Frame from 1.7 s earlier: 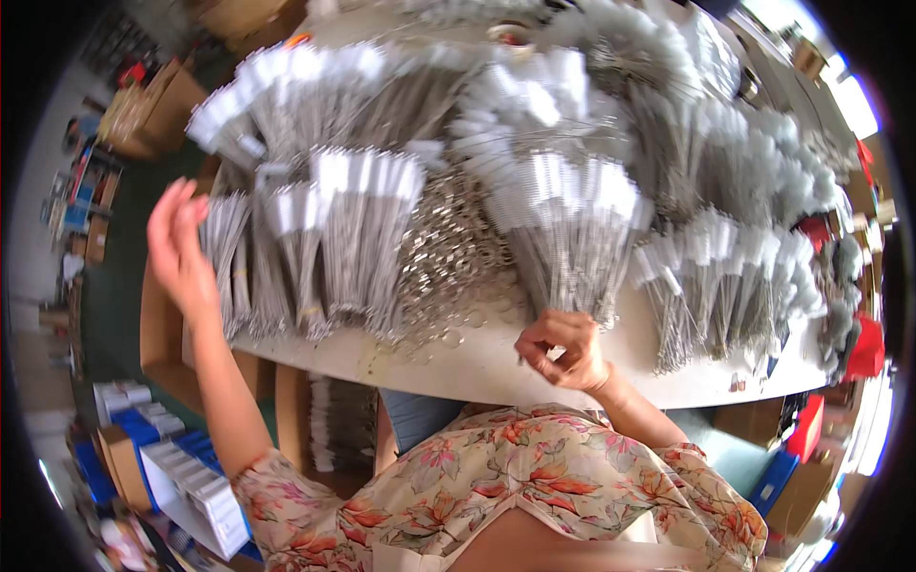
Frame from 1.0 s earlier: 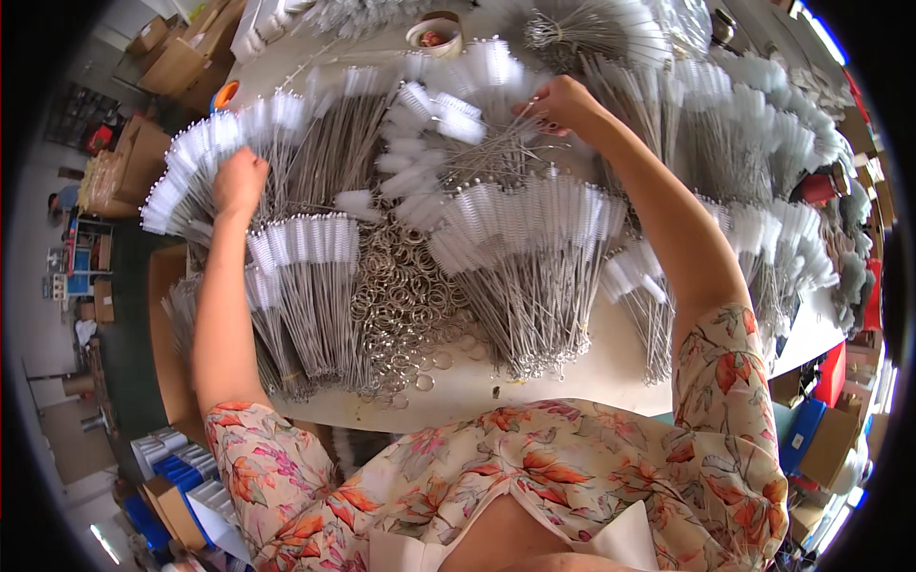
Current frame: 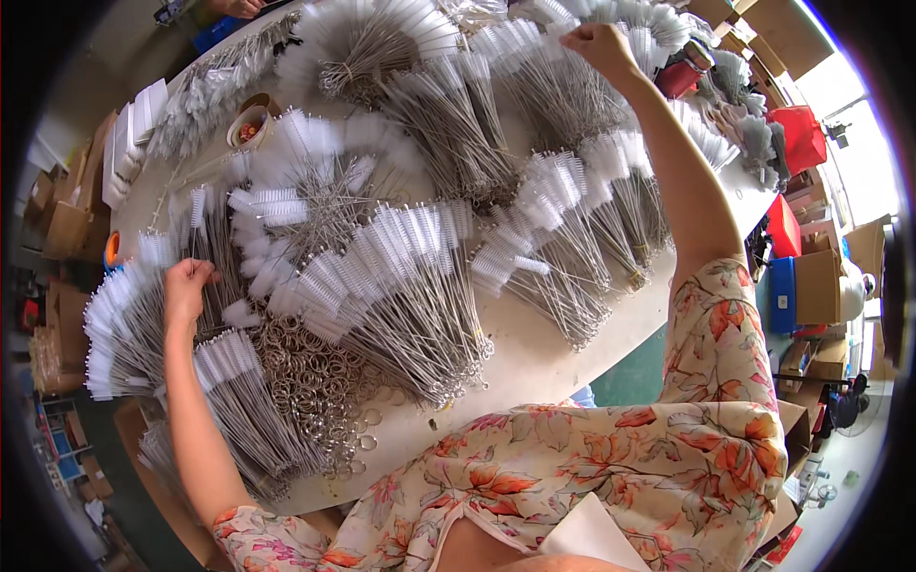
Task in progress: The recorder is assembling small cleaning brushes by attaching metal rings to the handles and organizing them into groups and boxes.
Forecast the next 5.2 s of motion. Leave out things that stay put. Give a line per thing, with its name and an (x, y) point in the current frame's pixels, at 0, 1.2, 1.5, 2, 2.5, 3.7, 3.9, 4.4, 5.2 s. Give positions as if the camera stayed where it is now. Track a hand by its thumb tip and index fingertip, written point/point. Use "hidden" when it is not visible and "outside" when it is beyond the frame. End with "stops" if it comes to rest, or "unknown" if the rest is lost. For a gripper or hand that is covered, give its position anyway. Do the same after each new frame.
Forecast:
bunch of white-bristled wire brushes: hidden (424, 83) (449, 34) (267, 358) (437, 408) (399, 426) (431, 452) (431, 453) (369, 475)
metal split ring: hidden hidden hidden hidden hidden (343, 431) (355, 431) (346, 460) (340, 450)
left hand: (207, 263)/(209, 268) (230, 487)/(241, 473) (240, 479)/(253, 463) (325, 395)/(306, 386) (379, 459)/(333, 470) (322, 455)/(334, 445) (340, 469)/(341, 456) (356, 503)/(335, 489) (333, 493)/(329, 469)
right hand: (562, 31)/(571, 35) (432, 100)/(436, 89) (420, 18)/(432, 18) (313, 429)/(294, 411) (389, 397)/(379, 411) (383, 451)/(378, 443) (379, 494)/(372, 485) (389, 509)/(376, 503) (366, 509)/(366, 502)

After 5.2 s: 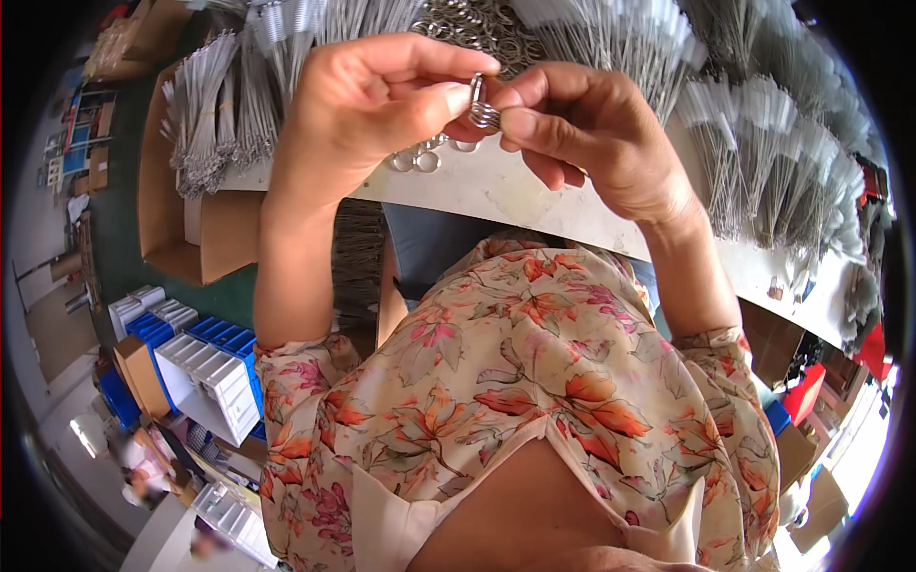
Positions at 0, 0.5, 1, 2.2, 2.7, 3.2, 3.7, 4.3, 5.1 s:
bunch of white-bristled wire brushes: (501, 132) (570, 185) (572, 194) stops
metal split ring: (477, 94) (471, 150) (467, 193) (467, 193) (467, 193) (467, 193) (467, 193) (467, 193) hidden
bunch of white-bristled wire brushes: hidden hidden hidden (720, 127) (782, 161) (822, 191) (805, 103) (637, 48) (681, 25)
left hand: (464, 91)/(487, 65) (257, 86)/(242, 99) (228, 82)/(237, 83) outside (335, 18)/(359, 21) (355, 33)/(380, 37) (564, 27)/(586, 30) (573, 50)/(570, 68) (562, 88)/(575, 103)
right hand: (505, 129)/(498, 133) (492, 221)/(480, 198) (605, 23)/(616, 21) (732, 142)/(734, 141) (852, 193)/(849, 187) (816, 183)/(820, 182) unknown

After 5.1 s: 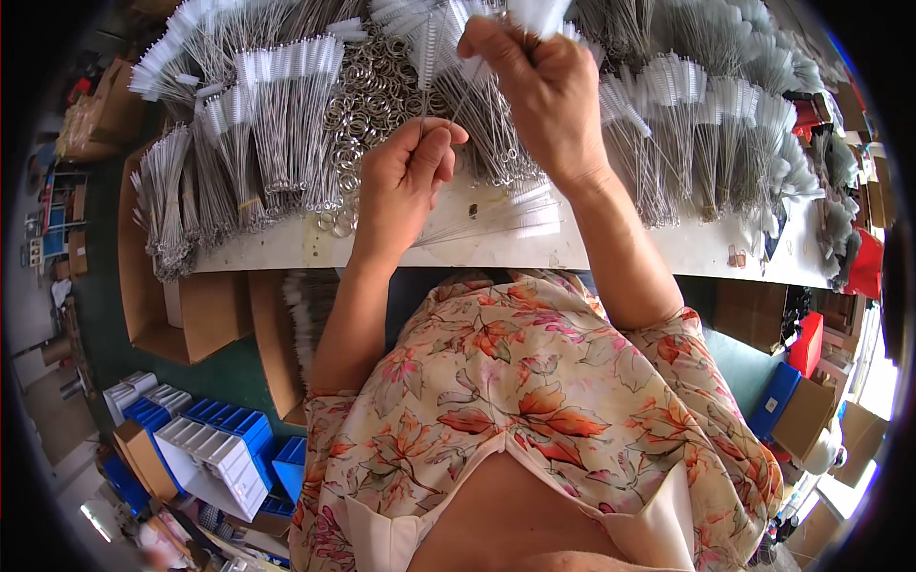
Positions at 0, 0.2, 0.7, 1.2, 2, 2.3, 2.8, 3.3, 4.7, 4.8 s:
bunch of white-bristled wire brushes: (494, 226) (494, 226) (494, 226) (494, 226) (494, 226) (493, 224) (414, 228) (422, 214) (420, 183) (416, 182)
metal split ring: hidden hidden hidden hidden hidden (392, 238) (384, 218) (389, 195) (365, 134) (363, 135)
bunch of white-bristled wire brushes: (527, 36) (524, 34) (460, 55) (476, 187) (569, 241) (619, 240) (479, 255) (477, 233) (418, 187) (414, 187)
left hand: (446, 132)/(464, 141) (449, 135)/(471, 141) (467, 107)/(475, 97) (462, 153)/(484, 131) (471, 243)/(456, 206) (392, 242)/(381, 242) (375, 216)/(388, 200) (377, 207)/(392, 168) (348, 156)/(353, 98) (344, 153)/(346, 98)
right hand: (475, 30)/(473, 55) (469, 31)/(463, 50) (448, 54)/(412, 65) (500, 57)/(471, 61) (536, 237)/(540, 238) (573, 226)/(568, 220) (425, 233)/(425, 238) (431, 211)/(433, 230) (398, 139)/(395, 135) (398, 142)/(395, 143)

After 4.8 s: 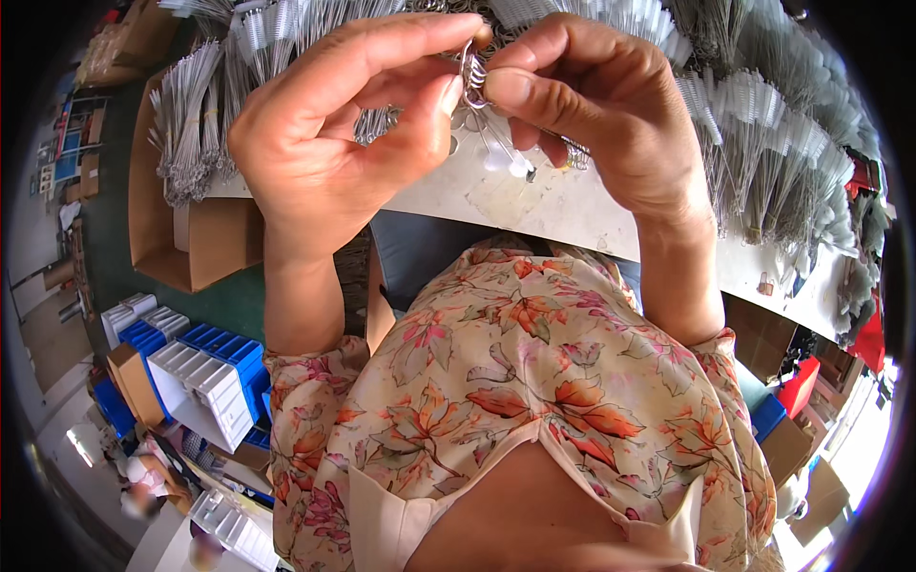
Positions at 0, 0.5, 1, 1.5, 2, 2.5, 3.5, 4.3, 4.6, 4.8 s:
bunch of white-bristled wire brushes: (490, 132) (449, 123) (453, 161) (300, 247) (317, 281) (352, 327) hidden hidden hidden hidden
metal split ring: (468, 61) (439, 70) (399, 118) (223, 265) hidden hidden hidden hidden hidden hidden
bunch of white-bristled wire brushes: (508, 139) (469, 131) (464, 174) (261, 308) (308, 289) (347, 329) hidden hidden hidden hidden
left hand: (425, 80)/(445, 15) (397, 61)/(425, 47) (396, 122)/(420, 106) (213, 269)/(233, 229) (338, 256)/(340, 253) (374, 322)/(371, 321) outside outside outside outside
right hand: (501, 81)/(493, 81) (493, 89)/(478, 86) (459, 135)/(451, 129) (330, 209)/(330, 183) (402, 199)/(400, 194) (414, 203)/(411, 202) (699, 3)/outside unknown

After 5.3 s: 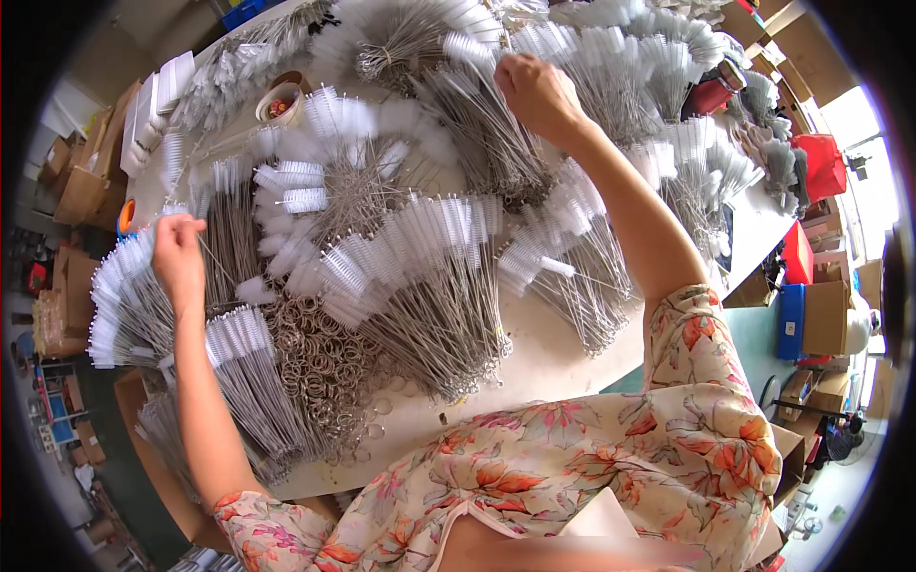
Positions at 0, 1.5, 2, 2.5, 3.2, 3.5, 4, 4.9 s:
bunch of white-bristled wire brushes: (497, 66) (486, 368) (499, 404) (522, 365) (487, 403) (495, 389) (406, 433) (460, 416)
metal split ring: hidden (379, 408) (379, 408) (382, 399) (390, 473) (394, 471) (375, 448) (397, 463)
left hand: (184, 217)/(187, 220) (458, 403)/(456, 407) (470, 447)/(458, 432) (385, 410)/(376, 407) (369, 494)/(368, 479) (386, 498)/(375, 481) (375, 485)/(354, 483) (260, 369)/(254, 372)
right hand: (506, 83)/(511, 86) (471, 330)/(456, 341) (476, 427)/(476, 426) (458, 416)/(455, 409) (418, 489)/(405, 495) (420, 482)/(405, 492) (384, 492)/(378, 484) (415, 269)/(424, 258)

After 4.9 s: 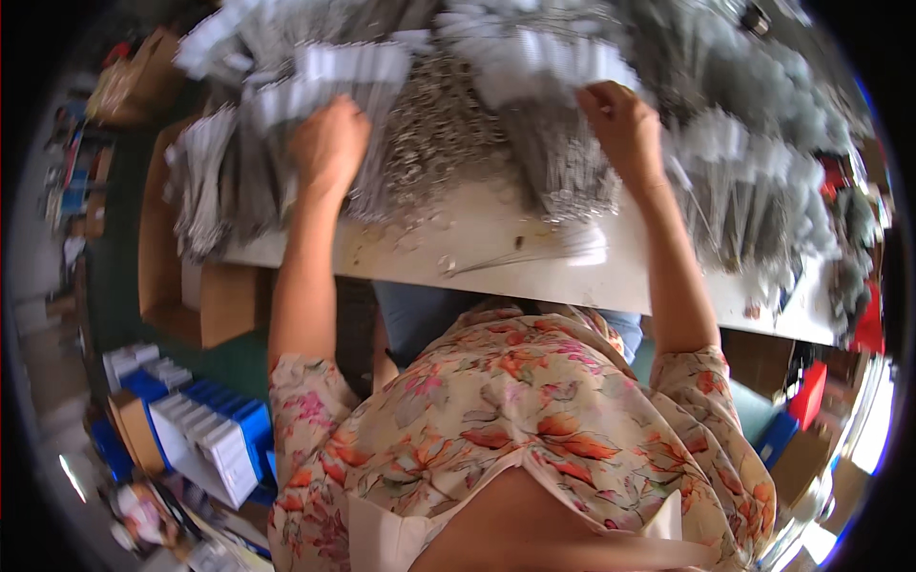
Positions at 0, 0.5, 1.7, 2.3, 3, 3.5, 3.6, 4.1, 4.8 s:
bunch of white-bristled wire brushes: (537, 253) (537, 253) (537, 253) (537, 253) (537, 253) (537, 253) (535, 253) (530, 251) (487, 229)
metal split ring: (447, 265) (447, 265) (447, 265) (447, 265) (447, 265) (447, 265) (446, 264) (446, 262) (474, 216)
bunch of white-bristled wire brushes: hidden hidden (804, 194) (769, 116) (534, 246) (526, 271) (531, 284) (633, 280) (539, 267)
left hand: (359, 115)/(348, 117) (234, 111)/(229, 117) (264, 102)/(269, 85) (428, 139)/(453, 128) (533, 225)/(553, 206) (501, 269)/(498, 239) (511, 278)/(500, 253) (439, 257)/(423, 258) (462, 222)/(483, 198)
right hand: (583, 92)/(589, 95) (646, 90)/(635, 87) (806, 193)/(805, 188) (795, 135)/(777, 118) (583, 140)/(561, 136) (516, 254)/(504, 260) (518, 268)/(507, 275) (568, 275)/(567, 270) (505, 243)/(500, 251)

